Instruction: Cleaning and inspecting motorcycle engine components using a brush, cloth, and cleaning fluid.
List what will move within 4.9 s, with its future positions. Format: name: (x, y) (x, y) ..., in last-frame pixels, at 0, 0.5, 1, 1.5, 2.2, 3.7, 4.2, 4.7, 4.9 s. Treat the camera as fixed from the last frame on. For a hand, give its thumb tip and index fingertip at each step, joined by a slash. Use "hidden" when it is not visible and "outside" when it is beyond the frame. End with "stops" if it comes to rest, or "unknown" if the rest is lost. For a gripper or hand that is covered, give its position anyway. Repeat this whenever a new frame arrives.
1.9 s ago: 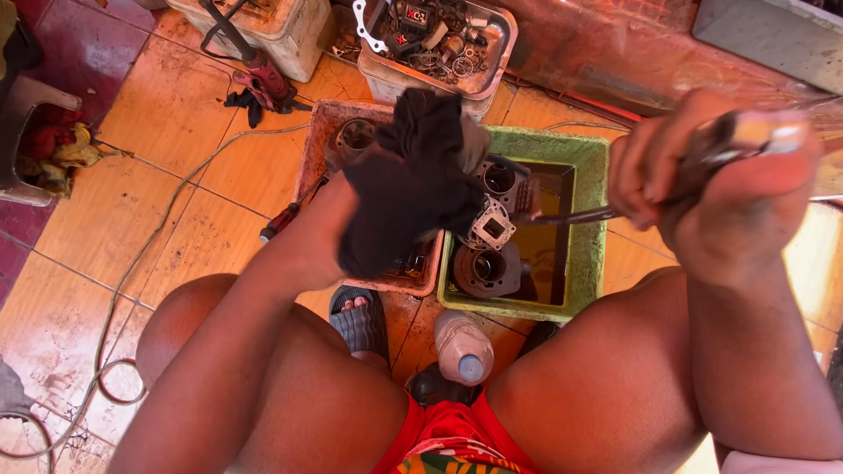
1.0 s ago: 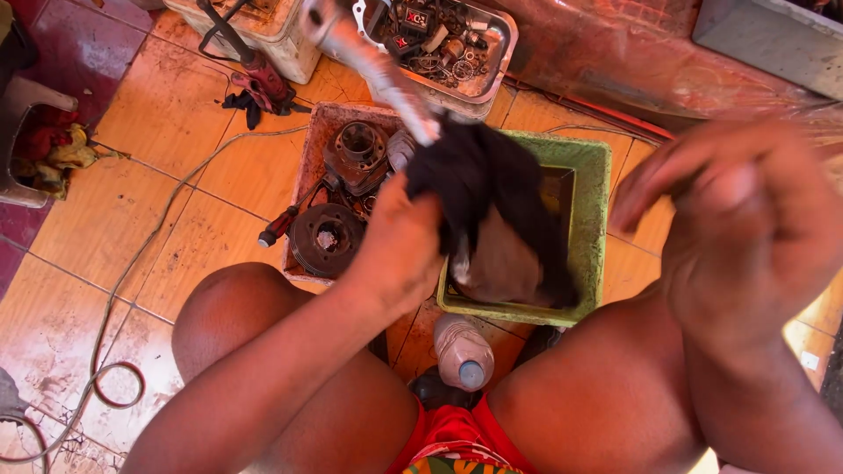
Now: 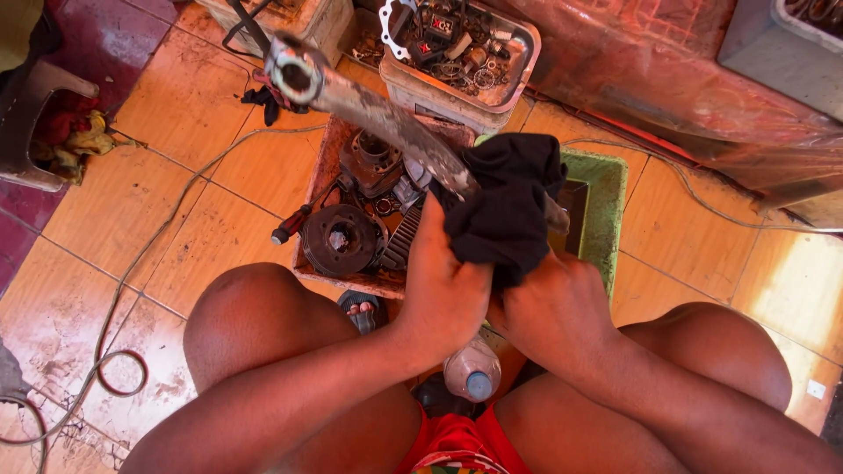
black cleaning cloth: (507, 200) (539, 266) (500, 186) (445, 166) (464, 173) (476, 225) (461, 225) (452, 188) (517, 248)
metal kick-start lever: (441, 165) (476, 210) (484, 206) (465, 250) (463, 269) (461, 303) (456, 331) (482, 276) (505, 249)
left hand: (480, 249)/(485, 201) (501, 288)/(501, 268) (489, 196)/(504, 220) (434, 160)/(434, 143) (463, 177)/(468, 129) (451, 175)/(459, 181) (457, 180)/(470, 149) (427, 168)/(450, 123) (520, 261)/(526, 221)
right hand: (496, 293)/(520, 289) (525, 316)/(533, 326) (496, 305)/(528, 327) (530, 364)/(556, 387) (486, 332)/(488, 367) (493, 389)/(503, 434) (504, 418)/(539, 450) (502, 339)/(536, 374) (513, 309)/(549, 348)

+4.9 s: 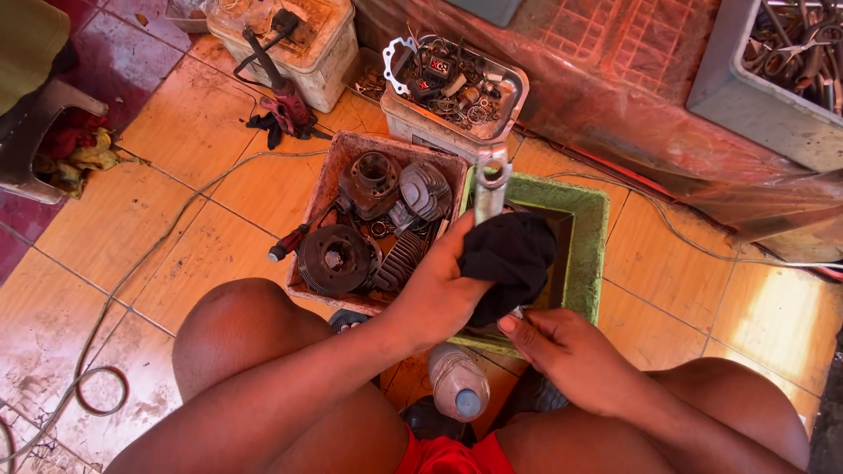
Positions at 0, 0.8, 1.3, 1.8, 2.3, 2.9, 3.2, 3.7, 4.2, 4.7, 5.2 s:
black cleaning cloth: (510, 261) (522, 278) (523, 282) (509, 251) (464, 224) (502, 278) (501, 281) (522, 315) (508, 288) (485, 271) (460, 223)
metal kick-start lever: (498, 263) (513, 244) (521, 234) (481, 241) (459, 280) (477, 322) (478, 324) (517, 269) (512, 234) (553, 226) (589, 189)
left hand: (512, 272)/(518, 236) (513, 306)/(527, 255) (515, 295)/(514, 295) (473, 267)/(496, 243) (454, 225)/(473, 221) (488, 270)/(512, 267) (496, 268)/(511, 281) (505, 310)/(515, 323) (475, 290)/(469, 301) (472, 274)/(498, 276) (462, 242)/(463, 231)
right hand: (505, 322)/(538, 361) (517, 337)/(535, 355) (533, 315)/(552, 332) (475, 328)/(503, 353) (566, 223)/(559, 233) (489, 179)/(514, 217) (501, 162)/(518, 221) (563, 121)/(553, 175) (579, 140)/(584, 153) (578, 231)/(630, 190) (626, 203)/(694, 193)

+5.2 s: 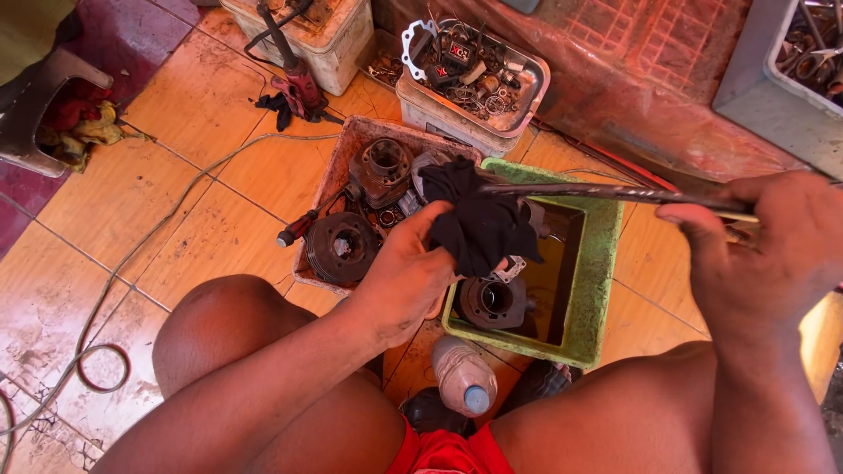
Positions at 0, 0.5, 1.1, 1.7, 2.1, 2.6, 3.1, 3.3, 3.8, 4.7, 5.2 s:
black cleaning cloth: (481, 224) (446, 203) (479, 202) (462, 278) (459, 251) (503, 236) (474, 251) (468, 239) (428, 204) (506, 260) (459, 219)
metal kick-start lever: (619, 194) (545, 257) (512, 326) (496, 358) (516, 344) (541, 341) (544, 346) (538, 344) (649, 358) (555, 307) (547, 284)
left hand: (482, 244)/(484, 232) (449, 200)/(453, 205) (470, 219)/(480, 194) (420, 295)/(464, 273) (416, 265)/(429, 263) (450, 272)/(474, 215) (453, 261)/(441, 257) (448, 251)/(435, 252) (435, 272)/(428, 262) (437, 274)/(503, 210) (456, 268)/(452, 275)
right hand: (655, 210)/(727, 202) (551, 314)/(572, 321) (508, 390)/(513, 419) (480, 439)/(519, 445) (506, 423)/(533, 448) (526, 419)/(548, 444) (523, 415)/(545, 430) (511, 410)/(533, 418) (560, 390)/(571, 399) (548, 340)/(560, 349) (555, 322)/(552, 323)

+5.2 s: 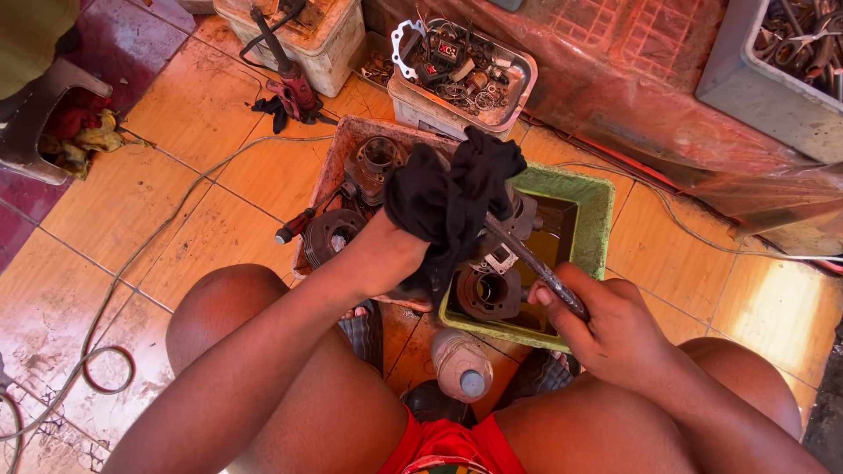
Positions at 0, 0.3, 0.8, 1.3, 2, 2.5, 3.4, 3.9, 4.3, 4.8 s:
black cleaning cloth: (448, 204) (471, 230) (445, 170) (456, 206) (490, 196) (458, 213) (459, 216) (438, 224) (441, 230) (459, 242)
metal kick-start lever: (533, 263) (545, 268) (543, 255) (533, 300) (501, 294) (496, 303) (500, 286) (493, 315) (497, 318) (483, 290)
left hand: (446, 252)/(443, 258) (454, 298)/(457, 308) (403, 184)/(476, 246) (429, 263)/(449, 236) (442, 181)/(413, 204) (425, 152)/(423, 200) (420, 167)/(462, 183) (408, 166)/(428, 183) (411, 168)/(436, 185) (408, 164)/(438, 175)
right hand: (543, 300)/(541, 303) (545, 297)/(552, 307) (560, 293)/(555, 294) (517, 334)/(529, 366) (504, 339)/(509, 370) (497, 336)/(528, 359) (487, 314)/(518, 352) (491, 344)/(530, 365) (492, 341)/(532, 361) (476, 313)/(502, 341)

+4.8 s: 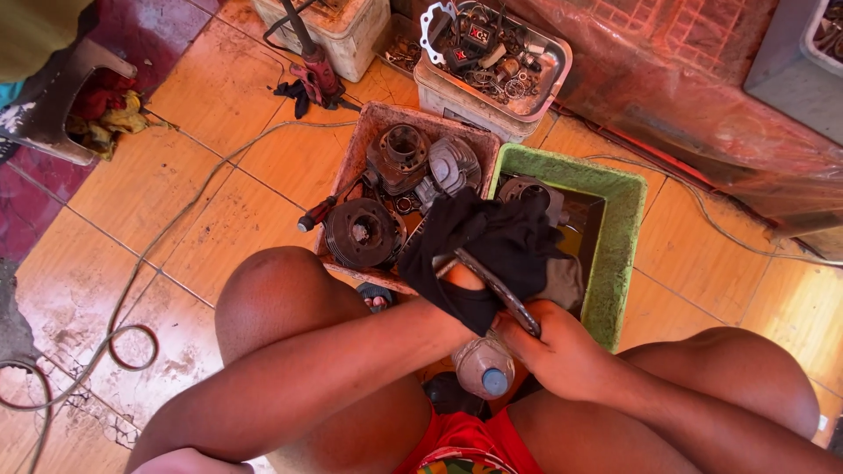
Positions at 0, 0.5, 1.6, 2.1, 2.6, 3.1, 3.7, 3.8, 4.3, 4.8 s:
black cleaning cloth: (485, 248) (471, 231) (440, 172) (496, 264) (473, 262) (437, 214) (525, 236) (518, 227) (510, 247) (506, 235)
metal kick-start lever: (507, 296) (513, 310) (704, 296) (576, 262) (587, 268) (649, 228) (582, 278) (571, 278) (542, 244) (520, 208)
left hand: (435, 163)/(466, 175) (384, 165)/(407, 166) (500, 229)/(518, 145) (523, 248)/(545, 196) (490, 235)/(465, 241) (463, 225)/(475, 221) (520, 224)/(538, 225) (520, 223)/(539, 224) (508, 262)/(503, 226) (517, 250)/(529, 238)
right hand: (497, 318)/(522, 348) (499, 338)/(536, 360) (646, 291)/(632, 295) (583, 298)/(587, 306) (613, 279)/(628, 302) (624, 255)/(653, 290) (609, 269)/(592, 356) (598, 273)/(568, 353) (555, 251)/(515, 316) (615, 213)/(598, 221)

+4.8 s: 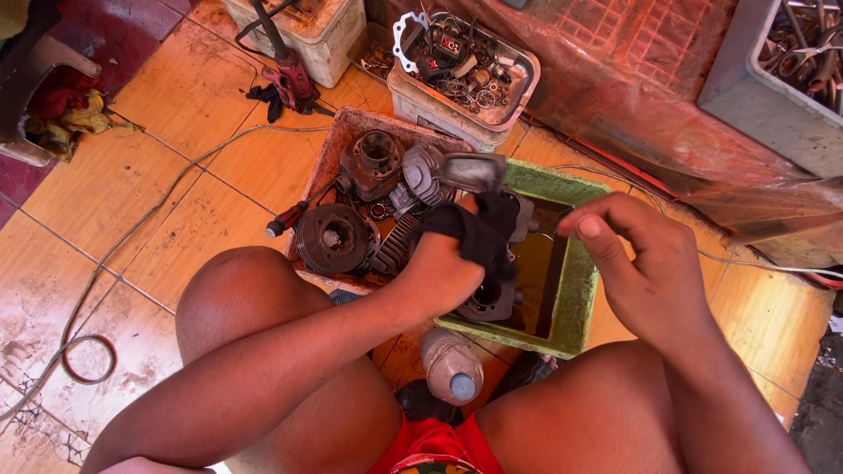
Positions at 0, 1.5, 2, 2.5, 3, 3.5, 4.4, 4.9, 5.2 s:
black cleaning cloth: (477, 237) (514, 290) (476, 315) (492, 290) (408, 244) (432, 225) (441, 249) (445, 258) (448, 263)
metal kick-start lever: (490, 211) (631, 249) (547, 262) (577, 245) (645, 207) (569, 228) (532, 251) (516, 259) (523, 261)
left hand: (487, 252)/(499, 240) (526, 289)/(518, 280) (518, 311)/(505, 303) (508, 295)/(485, 280) (431, 222)/(445, 231) (442, 223)/(458, 186) (438, 243)/(435, 229) (435, 245)/(438, 230) (434, 246)/(446, 227)
right hand: (577, 213)/(562, 221) (770, 131)/(731, 158) (529, 276)/(555, 250) (599, 250)/(638, 231) (682, 202)/(666, 248) (607, 226)/(609, 278) (554, 261)/(557, 300) (542, 273)/(548, 306) (548, 278)/(552, 311)

